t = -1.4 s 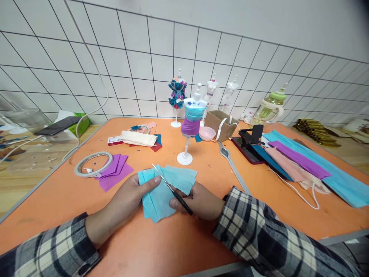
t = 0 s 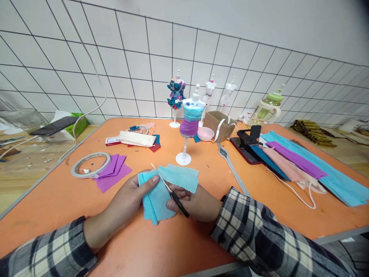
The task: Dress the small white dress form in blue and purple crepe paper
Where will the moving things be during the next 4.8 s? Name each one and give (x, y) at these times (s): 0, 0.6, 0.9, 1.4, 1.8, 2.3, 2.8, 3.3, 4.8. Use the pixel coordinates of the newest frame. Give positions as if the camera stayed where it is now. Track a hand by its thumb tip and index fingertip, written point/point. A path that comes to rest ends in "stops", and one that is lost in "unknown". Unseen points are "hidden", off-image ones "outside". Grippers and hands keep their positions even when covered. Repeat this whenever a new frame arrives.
black-handled scissors: hidden (172, 195) (172, 194) (173, 193) (172, 195) (172, 197) (172, 197) (173, 197) (185, 176)
folded light blue crepe paper: (157, 197) (156, 199) (157, 201) (157, 203) (154, 205) (156, 206) (152, 206) (153, 208) (152, 191)
left hand: (161, 178)/(169, 181) (160, 175)/(162, 178) (161, 176)/(159, 178) (161, 177)/(161, 178) (159, 178)/(159, 166) (161, 183)/(161, 184) (162, 184)/(161, 191) (164, 186)/(161, 193) (158, 179)/(152, 179)

